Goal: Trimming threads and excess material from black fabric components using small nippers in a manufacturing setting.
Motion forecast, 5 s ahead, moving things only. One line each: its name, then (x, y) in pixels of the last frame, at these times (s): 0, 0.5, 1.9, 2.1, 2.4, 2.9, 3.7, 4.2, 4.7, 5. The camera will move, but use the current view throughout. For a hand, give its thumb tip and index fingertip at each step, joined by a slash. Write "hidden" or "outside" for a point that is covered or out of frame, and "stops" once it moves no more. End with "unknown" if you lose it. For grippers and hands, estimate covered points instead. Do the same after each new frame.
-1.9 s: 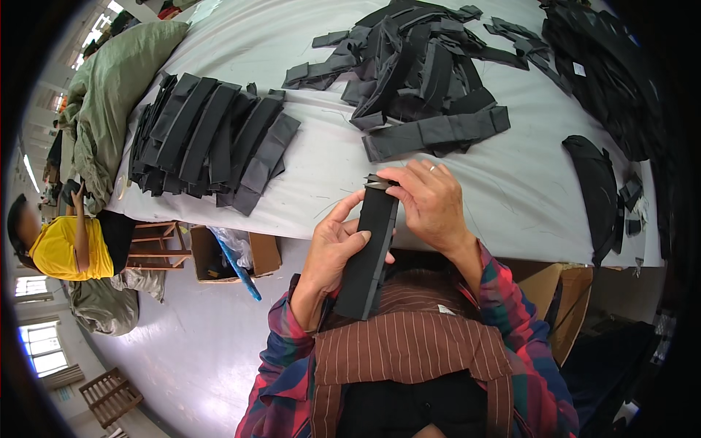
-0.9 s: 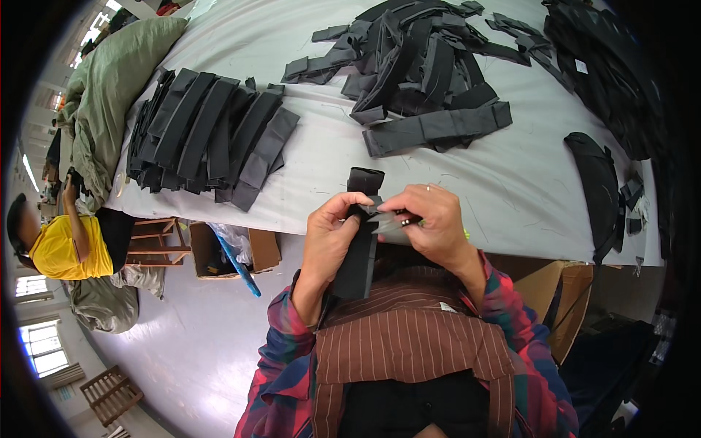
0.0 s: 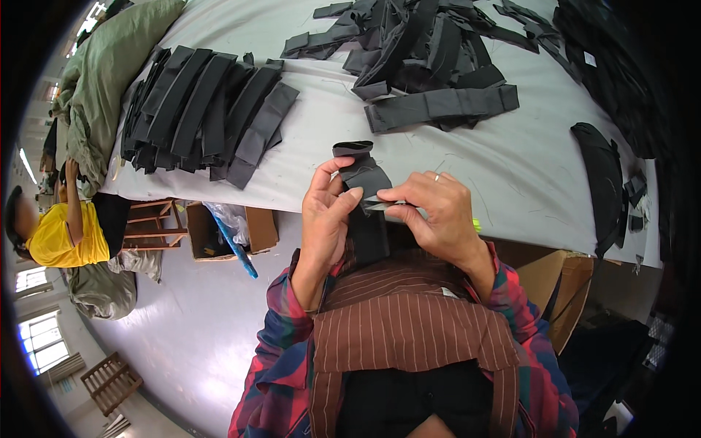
thread nippers with neon yellow cord: (394, 204) (394, 196) (394, 189) (399, 188) (395, 190) (393, 194) (401, 191) stops
black fabric strap: (366, 201) (362, 197) (378, 198) (378, 198) (377, 199) (375, 199) (371, 201) (351, 198) stops
left hand: (359, 191)/(349, 159) (359, 199)/(352, 162) (370, 211)/(372, 168) stops
right hand: (392, 208)/(388, 194) (390, 204)/(392, 197) (393, 193)/(391, 183) (395, 191)/(394, 181) (395, 194)/(395, 185) (390, 197)/(392, 190) (395, 194)/(394, 185) stops

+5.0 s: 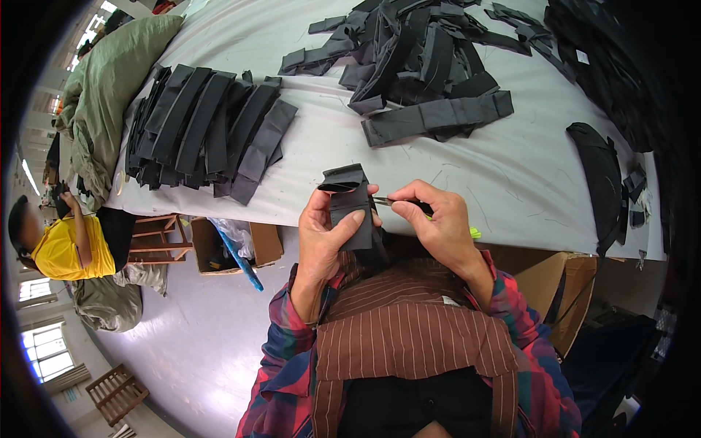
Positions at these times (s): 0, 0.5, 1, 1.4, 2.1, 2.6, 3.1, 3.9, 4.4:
thread nippers with neon yellow cord: (403, 203) (397, 205) (408, 188) (431, 114) (460, 159) (442, 137) (481, 146) (459, 187) (462, 170)
black fabric strap: (353, 210) (354, 211) (381, 217) (385, 153) (411, 145) (408, 157) (442, 173) (383, 141) (381, 130)
left hand: (362, 213)/(354, 182) (365, 215)/(357, 183) (393, 225)/(378, 185) (379, 163)/(384, 147) (405, 117)/(412, 135) (403, 131)/(406, 148) (437, 148)/(440, 157) (401, 184)/(377, 182) (397, 168)/(376, 165)
right hand: (396, 205)/(396, 201) (394, 206)/(399, 201) (397, 179)/(402, 162) (400, 115)/(410, 118) (442, 157)/(445, 131) (444, 147)/(448, 124) (489, 157)/(490, 144) (457, 193)/(457, 177) (458, 177)/(463, 160)

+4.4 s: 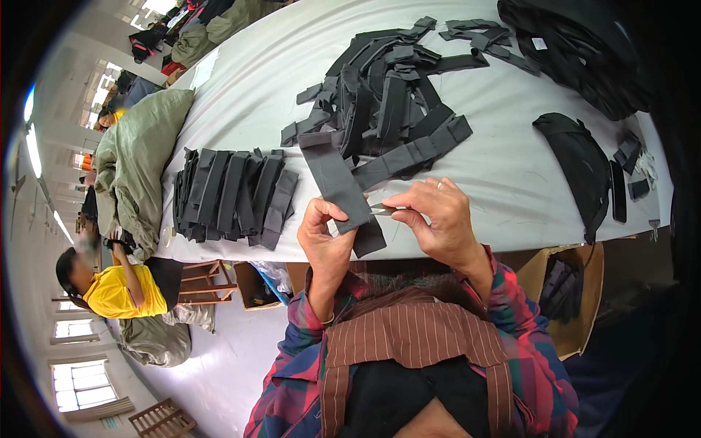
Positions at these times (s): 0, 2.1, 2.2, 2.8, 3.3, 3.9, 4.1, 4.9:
thread nippers with neon yellow cord: (394, 209) (380, 225) (380, 226) (394, 217) (386, 242) (394, 218) (400, 208) (386, 211)
black fabric strap: (341, 192) (350, 201) (350, 202) (368, 210) (367, 211) (365, 218) (361, 212) (377, 201)
left hand: (358, 214)/(339, 217) (364, 221)/(340, 217) (365, 222)/(341, 217) (379, 239)/(359, 219) (356, 227)/(364, 212) (365, 237)/(364, 222) (360, 232)/(361, 216) (379, 227)/(383, 212)
right hand: (394, 214)/(392, 203) (380, 231)/(378, 220) (379, 232)/(377, 221) (379, 227)/(377, 213) (386, 241)/(376, 234) (392, 223)/(393, 213) (392, 216)/(396, 205) (384, 217)/(385, 205)

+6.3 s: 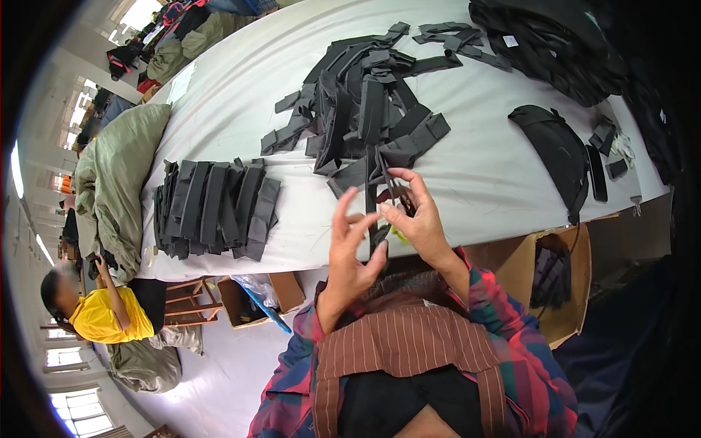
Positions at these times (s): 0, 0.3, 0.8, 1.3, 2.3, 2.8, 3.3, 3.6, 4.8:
thread nippers with neon yellow cord: (401, 197) (387, 217) (404, 206) (450, 189) (386, 237) (387, 234) hidden hidden (410, 211)
black fabric strap: (375, 199) (369, 217) (359, 229) (353, 229) (358, 234) (361, 237) (361, 241) (361, 240) (347, 272)
left hand: (376, 240)/(375, 208) (372, 219)/(362, 192) (367, 219)/(358, 204) (361, 216)/(350, 207) unknown
right hand: (382, 209)/(390, 173) (372, 227)/(370, 191) (391, 215)/(392, 195) (435, 193)/(434, 179) (390, 241)/(388, 235) (389, 237)/(385, 231) (379, 241)/(378, 237) (375, 242)/(376, 238) (403, 213)/(401, 215)

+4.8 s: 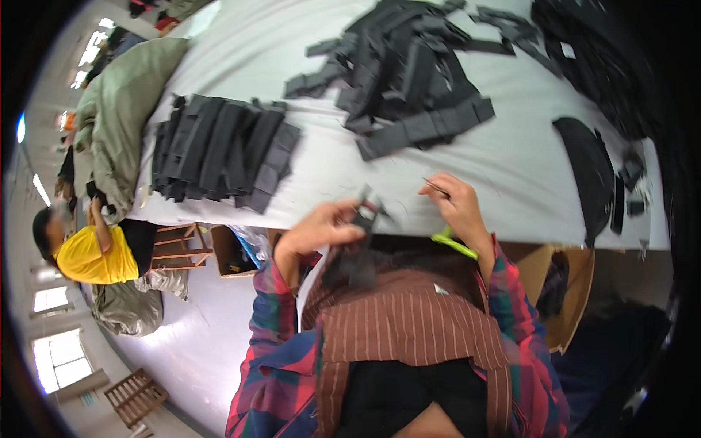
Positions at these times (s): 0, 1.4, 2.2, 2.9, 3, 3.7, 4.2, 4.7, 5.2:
thread nippers with neon yellow cord: (438, 189) (413, 195) (438, 191) (450, 192) (458, 191) (414, 138) (406, 121) (366, 135) (383, 138)
black fabric strap: (357, 241) (167, 120) (165, 142) stops
black fabric strap: (427, 128) (427, 128) (427, 128) (438, 127) (397, 118) (354, 138) (341, 133) (343, 133) (356, 145)
black fabric strap: hidden hidden hidden hidden (436, 150) (384, 132) (384, 132) (384, 132) (401, 123)
left hand: (355, 231)/(366, 210) (183, 107)/(156, 89) (231, 116)/(232, 110) (409, 149)/(411, 114) (393, 141)/(387, 108) (370, 139)/(360, 123) (352, 137)/(346, 123) (352, 137)/(349, 126) (364, 147)/(360, 132)
right hand: (431, 191)/(427, 191) (406, 202)/(404, 190) (431, 193)/(432, 183) (439, 195)/(440, 183) (445, 191)/(445, 181) (412, 147)/(414, 133) (402, 124)/(404, 115) (371, 141)/(374, 137) (388, 142)/(388, 136)

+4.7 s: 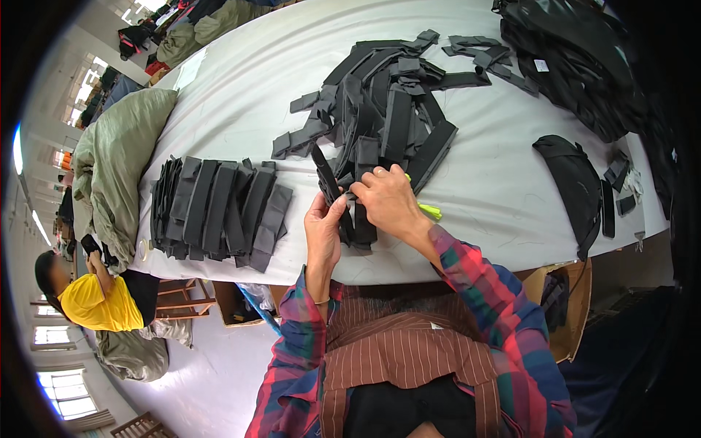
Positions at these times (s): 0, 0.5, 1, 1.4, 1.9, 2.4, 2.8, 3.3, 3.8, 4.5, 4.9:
thread nippers with neon yellow cord: (355, 193) (371, 191) (375, 189) (360, 188) (401, 226) (404, 219) (405, 223) (406, 224) (398, 227) (417, 226) (420, 200)
black fabric strap: (333, 195) (346, 206) (330, 220) (346, 221) (366, 248) (372, 256) (371, 255) (376, 256) (387, 259) (392, 265) (394, 244)
black fabric strap: (366, 191) (387, 176) (377, 194) (368, 170) (386, 199) stops
left hand: (342, 197)/(338, 185) (354, 205)/(349, 189) (332, 208)/(336, 201) (342, 215)/(345, 202) (348, 224)/(375, 215) (356, 231)/(384, 221) (356, 228)/(383, 220) (359, 232)/(386, 226) (377, 236)/(396, 246) (390, 237)/(400, 244) (392, 278)/(395, 247)
right hand: (360, 197)/(362, 193) (377, 195)/(376, 189) (375, 194)/(375, 185) (364, 190)/(364, 183) (396, 230)/(394, 215) (400, 222)/(401, 212) (404, 227)/(404, 217) (404, 225)/(406, 218) (393, 233)/(398, 223) (398, 232)/(397, 202) (413, 207)/(415, 184)

